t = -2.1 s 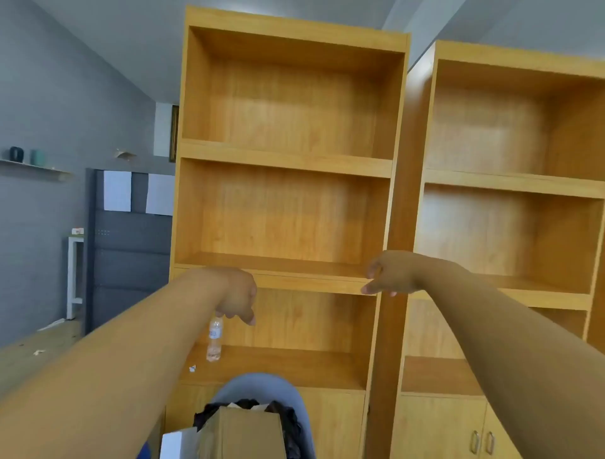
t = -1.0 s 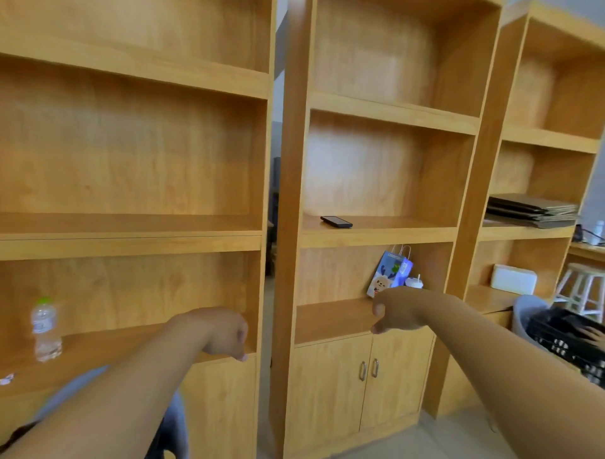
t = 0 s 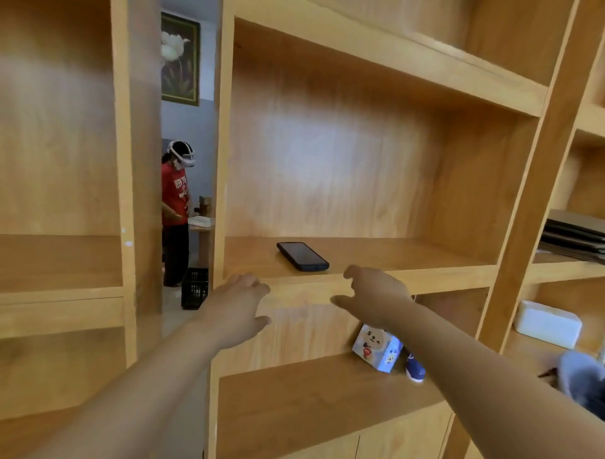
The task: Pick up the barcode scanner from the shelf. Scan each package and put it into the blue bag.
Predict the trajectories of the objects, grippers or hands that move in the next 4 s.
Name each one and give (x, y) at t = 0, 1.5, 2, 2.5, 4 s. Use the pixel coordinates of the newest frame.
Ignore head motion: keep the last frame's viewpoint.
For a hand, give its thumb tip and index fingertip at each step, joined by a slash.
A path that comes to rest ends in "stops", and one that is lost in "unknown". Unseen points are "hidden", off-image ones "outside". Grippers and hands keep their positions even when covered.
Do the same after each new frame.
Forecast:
black handheld barcode scanner: (302, 256) (296, 232) outside hidden hidden
left hand: (273, 312)/(271, 283) (266, 312)/(260, 290) outside unknown
right hand: (330, 293)/(346, 272) (294, 253)/(305, 224) outside/(172, 430) unknown

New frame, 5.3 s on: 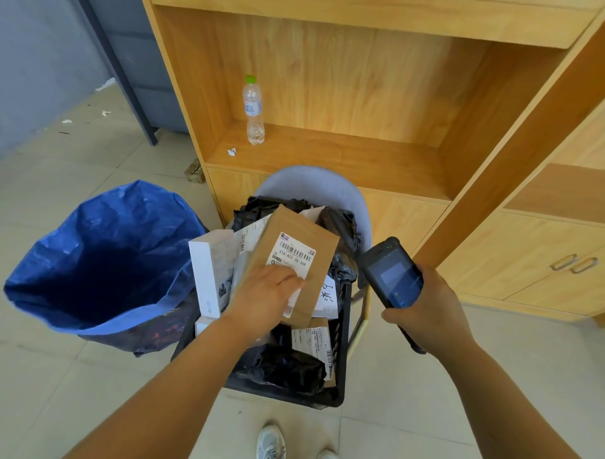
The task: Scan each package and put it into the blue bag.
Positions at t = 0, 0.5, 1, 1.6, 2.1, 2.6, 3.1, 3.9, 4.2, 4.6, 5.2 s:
black handheld barcode scanner: (396, 282) (384, 286) (381, 285) (314, 281) (142, 319) (64, 312) (55, 233) (101, 219) (119, 230) (157, 250) (164, 255)
brown cardboard box with label: (288, 265) (290, 269) (288, 267) (191, 280) (22, 310) outside outside (87, 268) (108, 279) (151, 287) (171, 294)
left hand: (281, 303)/(296, 283) (285, 271)/(270, 255) (281, 267)/(254, 254) (179, 293)/(135, 275) (2, 332)/outside outside outside (61, 248)/(49, 251) (89, 254)/(77, 262) (138, 272)/(126, 275) (143, 284)/(141, 287)
right hand: (382, 312)/(406, 272) (372, 316)/(393, 273) (370, 317)/(393, 271) (314, 323)/(323, 247) (146, 362)/(156, 299) (69, 352)/(76, 294) (58, 261)/(66, 219) (95, 237)/(111, 216) (113, 245)/(127, 228) (153, 261)/(166, 246) (159, 265)/(172, 252)

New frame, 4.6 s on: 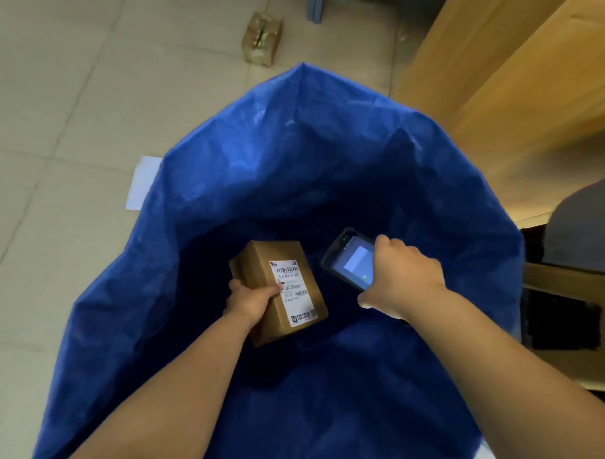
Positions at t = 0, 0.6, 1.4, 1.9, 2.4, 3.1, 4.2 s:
brown cardboard box with label: (280, 290) (295, 283) stops
left hand: (281, 285)/(245, 281) (276, 294)/(269, 293) (372, 431)/(343, 373) unknown
right hand: (362, 298)/(379, 256) (353, 291)/(366, 254) unknown

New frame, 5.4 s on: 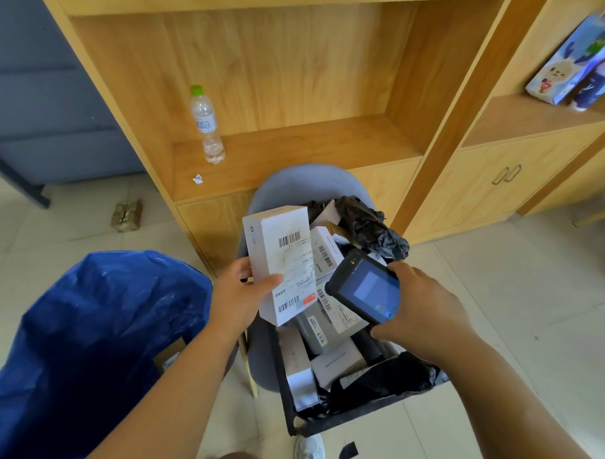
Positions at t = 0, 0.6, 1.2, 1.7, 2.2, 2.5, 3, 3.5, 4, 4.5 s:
black handheld barcode scanner: (372, 292) (256, 306) (126, 346) (141, 334) (155, 349) (154, 344) (127, 338) (210, 329) (393, 314) (413, 312)
white box with shipping label: (282, 264) (203, 343) (94, 409) (130, 393) (147, 398) (154, 397) stops
grey box with handwritten label: (331, 315) (331, 315) (331, 315) (331, 315) (331, 315) (331, 315) (331, 315) (331, 315) (331, 315) (356, 292)
left hand: (278, 275)/(263, 257) (182, 348)/(172, 347) (66, 404)/(47, 418) (113, 385)/(99, 392) (116, 406)/(117, 403) (121, 401)/(120, 402) (98, 379)/(94, 382) (147, 351)/(147, 344) (302, 316)/(289, 298) (317, 297)/(298, 295)
right hand: (369, 326)/(385, 271) (264, 337)/(260, 278) (131, 368)/(136, 333) (144, 350)/(149, 324) (161, 361)/(161, 339) (159, 356)/(162, 334) (131, 360)/(139, 331) (202, 363)/(228, 322) (383, 345)/(409, 301) (406, 343)/(425, 299)

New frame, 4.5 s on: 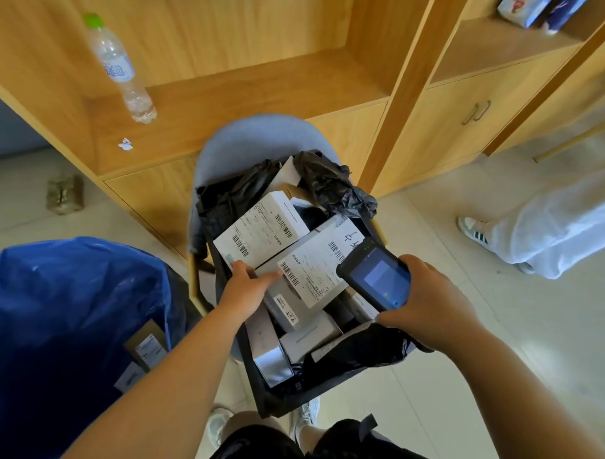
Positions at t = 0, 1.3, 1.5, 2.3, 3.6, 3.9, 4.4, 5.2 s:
black handheld barcode scanner: (381, 279) (371, 241) (373, 244) (388, 258) (261, 242) (144, 297) (85, 314) (134, 294)
grey box with handwritten label: (310, 272) (290, 221) (309, 230) (311, 243) (167, 265) (52, 359) (32, 379) (138, 327)
left hand: (278, 270)/(258, 270) (262, 260)/(243, 240) (282, 269)/(259, 245) (301, 253)/(276, 240) (130, 291)/(129, 295) (32, 377)/(46, 393) (13, 377)/(10, 400) (127, 329)/(124, 338)
right hand: (374, 314)/(393, 263) (356, 278)/(383, 222) (359, 282)/(386, 234) (380, 291)/(401, 241) (263, 286)/(265, 205) (155, 333)/(145, 263) (88, 338)/(95, 296) (139, 310)/(136, 279)

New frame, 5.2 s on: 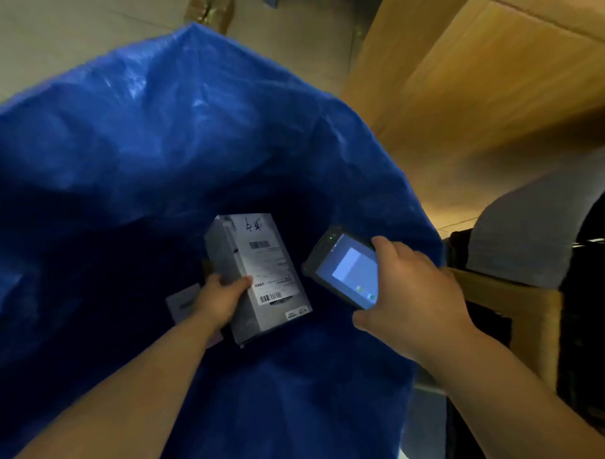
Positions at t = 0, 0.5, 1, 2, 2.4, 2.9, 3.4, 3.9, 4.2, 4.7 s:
black handheld barcode scanner: (350, 272) (358, 285) outside hidden hidden hidden hidden hidden hidden hidden
grey box with handwritten label: (257, 276) (290, 269) stops
left hand: (249, 275)/(230, 277) (255, 316)/(246, 314) (246, 387)/(237, 347) outside outside outside unknown
right hand: (347, 309)/(366, 246) (353, 324)/(374, 255) outside unknown

